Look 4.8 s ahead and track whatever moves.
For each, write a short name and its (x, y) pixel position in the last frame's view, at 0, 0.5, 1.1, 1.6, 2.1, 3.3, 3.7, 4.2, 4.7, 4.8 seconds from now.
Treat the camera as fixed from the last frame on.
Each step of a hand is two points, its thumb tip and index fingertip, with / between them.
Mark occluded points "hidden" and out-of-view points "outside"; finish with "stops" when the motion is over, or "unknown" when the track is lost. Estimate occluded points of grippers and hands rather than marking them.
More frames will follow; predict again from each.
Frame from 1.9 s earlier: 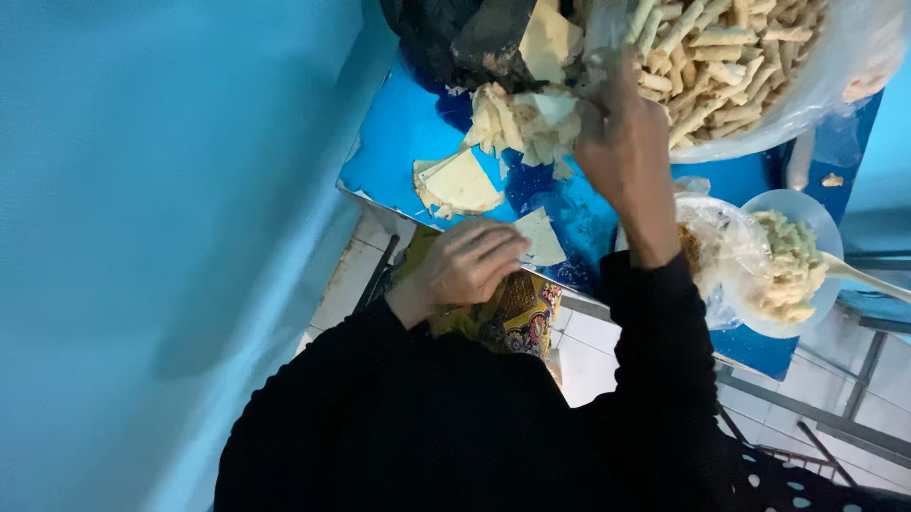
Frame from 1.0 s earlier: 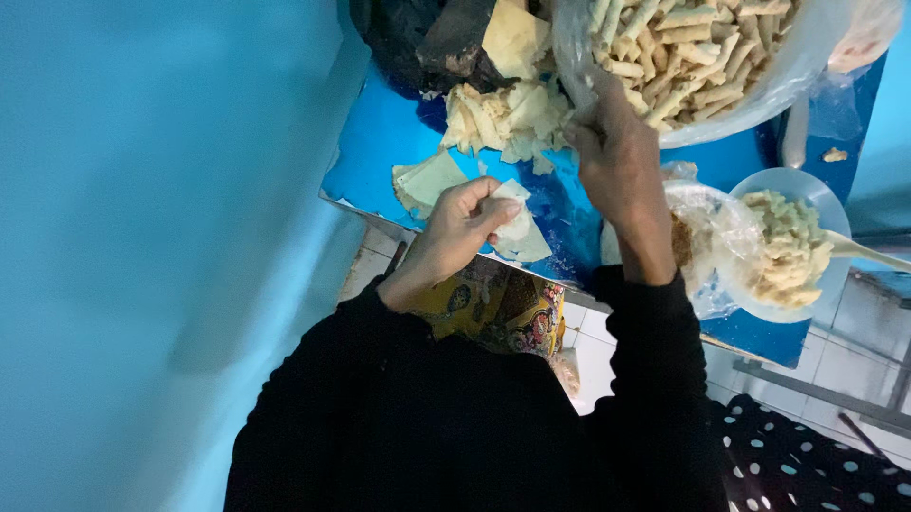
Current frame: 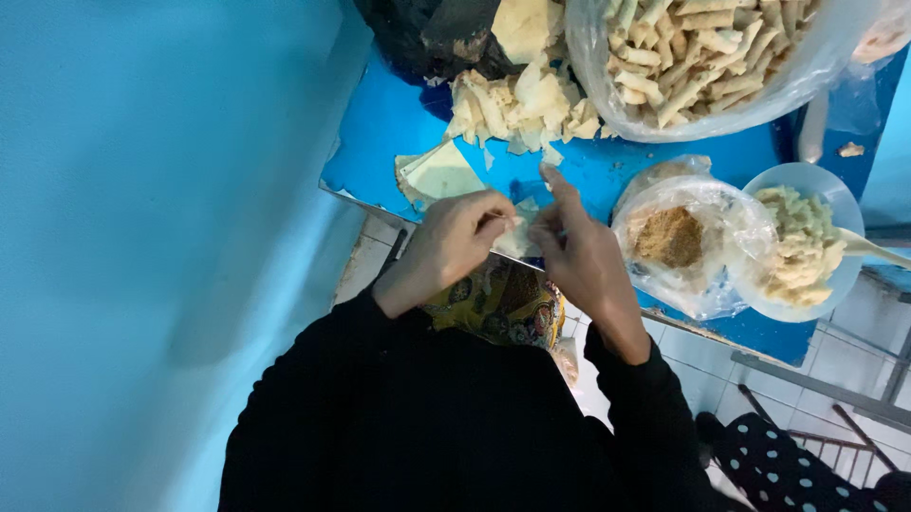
pale pastry wrapper for a roll: (518, 236) (516, 236) (524, 235) (524, 235) (524, 235) (522, 233) (524, 232) (524, 229) (525, 218) (527, 213)
left hand: (511, 222)/(510, 216) (505, 208)/(502, 208) (477, 163)/(480, 160) (504, 264)/(504, 259) (507, 265)/(509, 254) (504, 233)/(491, 225) (506, 232)/(498, 225) (494, 255)/(514, 237) (506, 238)/(511, 228) (506, 232)/(514, 221)
right hand: (536, 233)/(549, 166) (520, 237)/(554, 168) (583, 235)/(637, 173) (700, 265)/(711, 249) (690, 251)/(690, 218) (557, 246)/(560, 218) (558, 244)/(563, 215) (549, 245)/(554, 205) (525, 242)/(531, 200) (530, 232)/(537, 185)

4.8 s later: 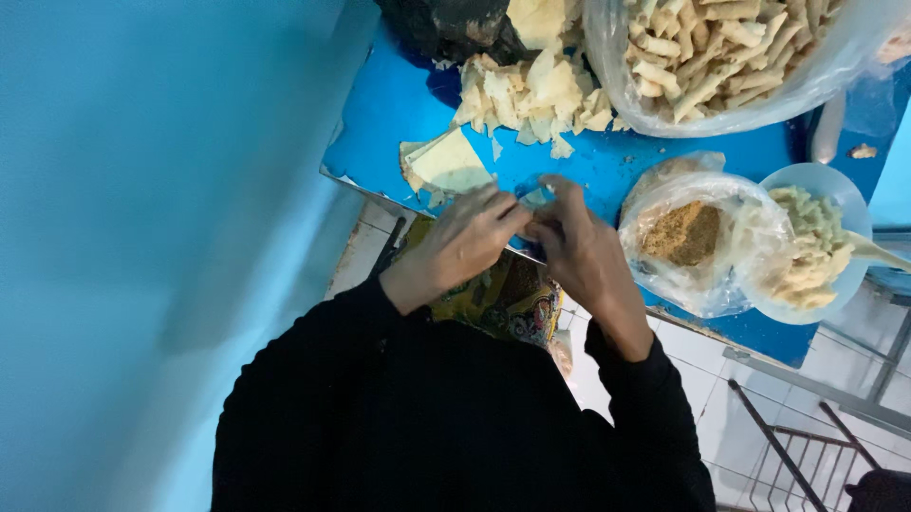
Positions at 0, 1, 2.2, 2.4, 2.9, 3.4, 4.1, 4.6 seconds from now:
pale pastry wrapper for a roll: (534, 206) (536, 206) (531, 217) (532, 212) (534, 195) (528, 190) (559, 159) hidden
pale pastry wrapper for a roll: hidden hidden hidden hidden hidden hidden (449, 146) (540, 153)
left hand: (511, 225)/(519, 214) (508, 224)/(519, 208) (503, 222)/(516, 204) (508, 235)/(514, 224) (542, 211)/(540, 153) (450, 166)/(454, 129) (445, 164)/(429, 114) (445, 162)/(437, 126)
right hand: (536, 226)/(546, 178) (542, 226)/(550, 184) (546, 222)/(553, 170) (552, 235)/(547, 187) (563, 222)/(553, 170) (542, 201)/(547, 148) (462, 171)/(467, 113) (572, 170)/(587, 158)

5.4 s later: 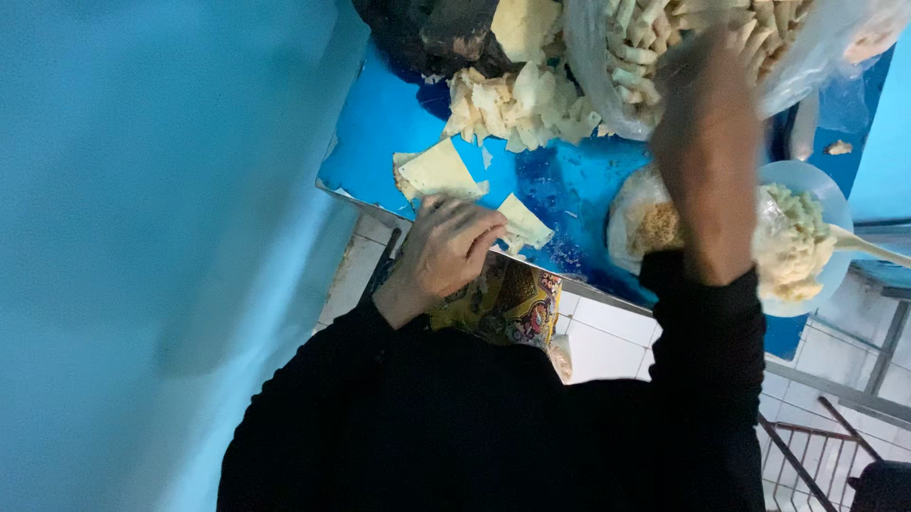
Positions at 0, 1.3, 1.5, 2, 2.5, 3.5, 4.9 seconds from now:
pale pastry wrapper for a roll: (524, 222) (524, 222) (524, 222) (553, 193) (516, 218) (539, 223) (542, 221)
torn pastry wrapper piece: (514, 240) (514, 240) (514, 240) (515, 226) (439, 131) (439, 146) (439, 146)
left hand: (501, 230)/(500, 222) (497, 222)/(497, 216) (499, 219)/(499, 214) (497, 225)/(494, 211) (442, 156)/(436, 123) (535, 246)/(529, 237) (534, 229)/(528, 225)
right hand: (690, 89)/(695, 34) (733, 66)/(762, 1) (538, 205)/(544, 148) (572, 193)/(598, 131) (530, 224)/(538, 171) (740, 326)/(757, 288) (562, 252)/(591, 219)

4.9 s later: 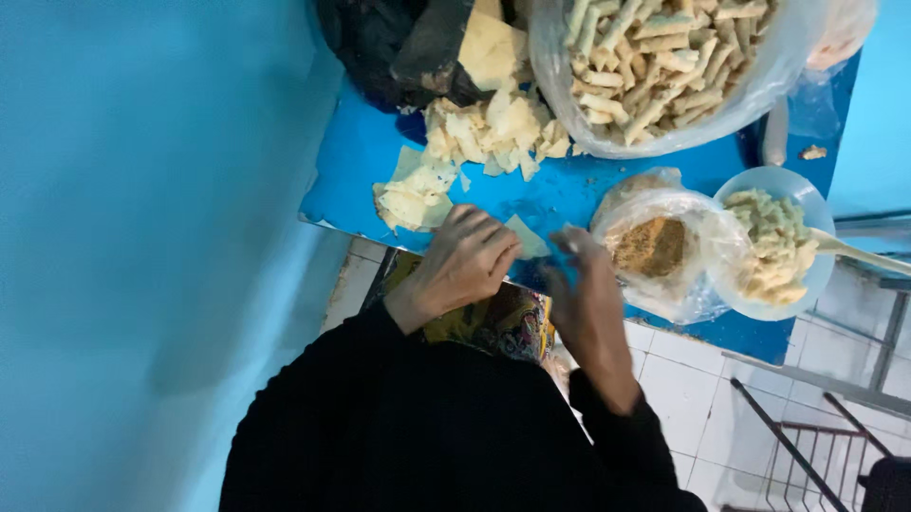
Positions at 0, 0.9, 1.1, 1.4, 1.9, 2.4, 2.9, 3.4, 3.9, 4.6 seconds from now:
pale pastry wrapper for a roll: (525, 239) (541, 240) (574, 214) (509, 211) (517, 251) (519, 249) (510, 253) stops
thin triangular pastry wrapper: hidden (495, 227) (430, 172) (415, 172) stops
left hand: (518, 246)/(512, 243) (478, 204)/(483, 204) (423, 165)/(422, 154) (473, 229)/(484, 211) (502, 287)/(505, 264) (488, 279)/(505, 262) (490, 277)/(505, 263) (492, 277)/(506, 262) (491, 279)/(506, 265) (478, 267)/(468, 251)
right hand: (547, 268)/(572, 235) (585, 236)/(633, 174) (588, 213)/(626, 145) (540, 219)/(562, 154) (567, 253)/(533, 220) (552, 238)/(524, 198) (537, 246)/(506, 205) (551, 261)/(511, 227) (610, 279)/(577, 249) (648, 253)/(657, 226)

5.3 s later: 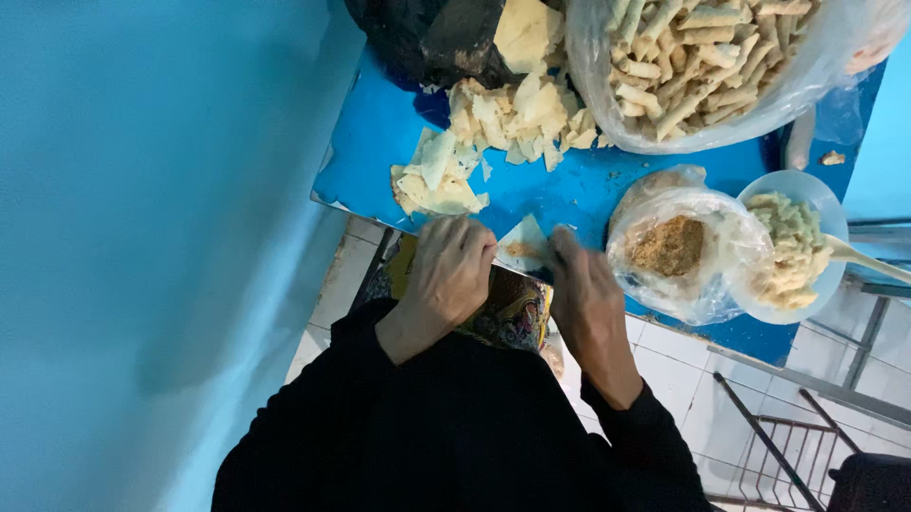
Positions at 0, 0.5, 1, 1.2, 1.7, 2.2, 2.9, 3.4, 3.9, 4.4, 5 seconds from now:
pale pastry wrapper for a roll: (524, 246) (530, 242) (529, 234) (526, 229) (528, 228) (528, 224) (525, 237) (537, 221) hidden hidden hidden
thin triangular pastry wrapper: (437, 158) (437, 158) (437, 158) (437, 158) (437, 158) (437, 158) (437, 158) (436, 152) (506, 218) (531, 237) (527, 241)
left hand: (496, 248)/(488, 244) (498, 261)/(513, 248) (510, 267)/(521, 250) (509, 251)/(522, 237) (512, 255)/(520, 238) (511, 246)/(517, 231) (516, 274)/(513, 233) (441, 182)/(434, 169) (483, 194)/(490, 200) (512, 236)/(506, 247) (508, 273)/(511, 247)
right hand: (550, 262)/(556, 235) (558, 257)/(567, 218) (535, 271)/(546, 228) (539, 256)/(536, 220) (536, 250)/(542, 216) (536, 248)/(549, 205) (543, 283)/(539, 233) (537, 223)/(568, 165) (513, 229)/(552, 144) (554, 228)/(591, 167) (563, 253)/(526, 217)

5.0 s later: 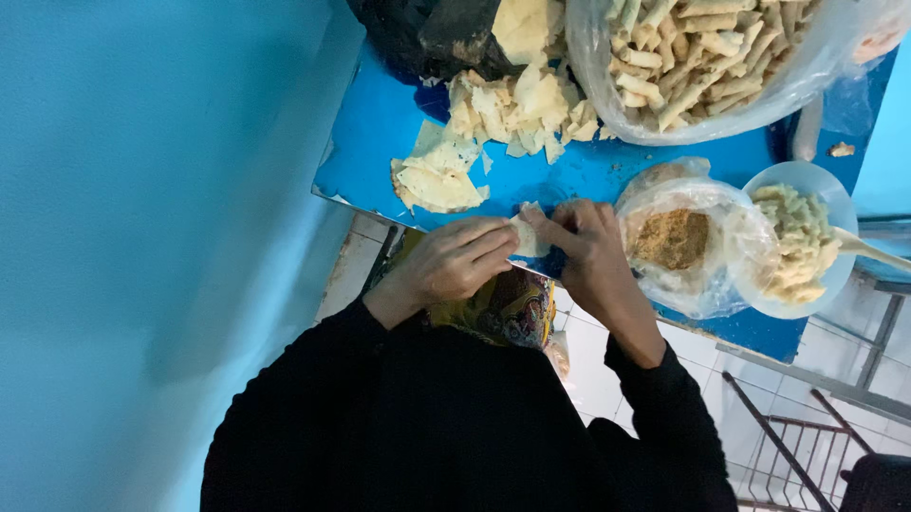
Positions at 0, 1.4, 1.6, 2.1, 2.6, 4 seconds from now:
squarish pastry wrapper scrap: hidden hidden (547, 108) (560, 114) (531, 181) (527, 236)
left hand: (510, 268)/(513, 242) (512, 264)/(517, 242) (513, 264)/(517, 239) (513, 262)/(519, 240) (525, 193)/(518, 157) (509, 275)/(519, 259)
right hand: (566, 248)/(528, 212) (603, 140)/(621, 102) (578, 138)/(571, 98) (595, 93)/(628, 33) (560, 166)/(571, 114) (693, 249)/(709, 229)

